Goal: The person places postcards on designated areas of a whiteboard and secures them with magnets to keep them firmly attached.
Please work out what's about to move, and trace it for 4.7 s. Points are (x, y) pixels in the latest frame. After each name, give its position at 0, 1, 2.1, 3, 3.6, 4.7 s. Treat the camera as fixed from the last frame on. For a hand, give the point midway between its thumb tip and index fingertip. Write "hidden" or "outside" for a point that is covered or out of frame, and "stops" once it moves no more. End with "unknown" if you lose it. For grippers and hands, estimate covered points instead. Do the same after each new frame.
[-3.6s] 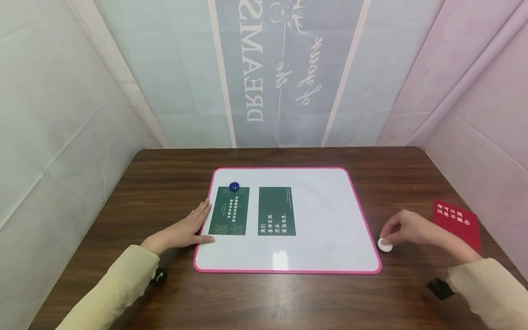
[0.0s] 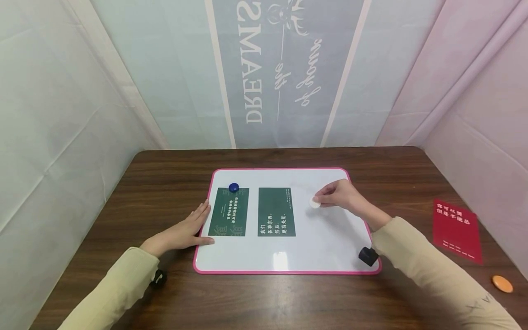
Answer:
white round magnet: (315, 203) (300, 191) (284, 184) (277, 184) (275, 187) (274, 187)
right hand: (320, 201) (306, 189) (289, 181) (281, 181) stops

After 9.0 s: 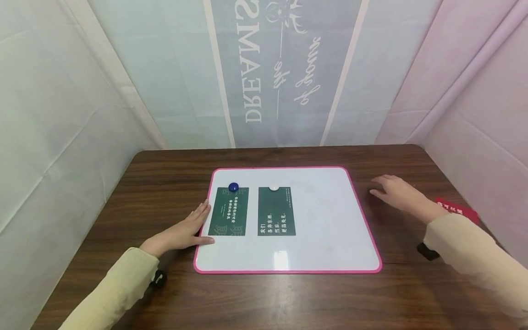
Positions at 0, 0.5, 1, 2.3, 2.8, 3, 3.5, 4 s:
red postcard with white text: (460, 211) (460, 211) (460, 211) (460, 211) (460, 211) (460, 211) (459, 227) (458, 228)
right hand: (379, 187) (394, 189) (407, 191) (451, 203) unknown

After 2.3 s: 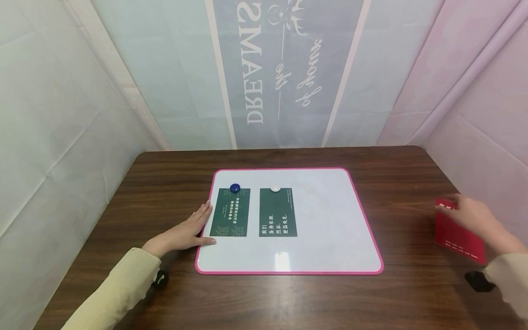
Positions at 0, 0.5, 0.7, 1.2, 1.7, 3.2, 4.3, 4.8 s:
red postcard with white text: (459, 230) (459, 230) (459, 230) (459, 230) (458, 230) hidden hidden (436, 209)

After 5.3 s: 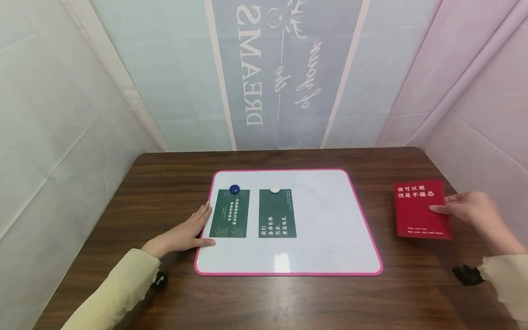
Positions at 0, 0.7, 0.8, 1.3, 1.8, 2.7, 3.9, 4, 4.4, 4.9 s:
red postcard with white text: (422, 209) (403, 204) (400, 204) (384, 205) (370, 206) (342, 207) (327, 214) stops
right hand: (451, 206) (428, 201) (425, 201) (407, 203) (391, 205) (361, 203) (345, 211) (345, 211) (345, 214) (345, 216)

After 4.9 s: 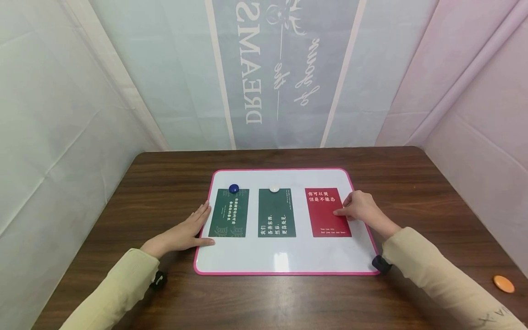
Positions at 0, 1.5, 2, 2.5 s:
right hand: (346, 211) (377, 214) (394, 217) (415, 218)

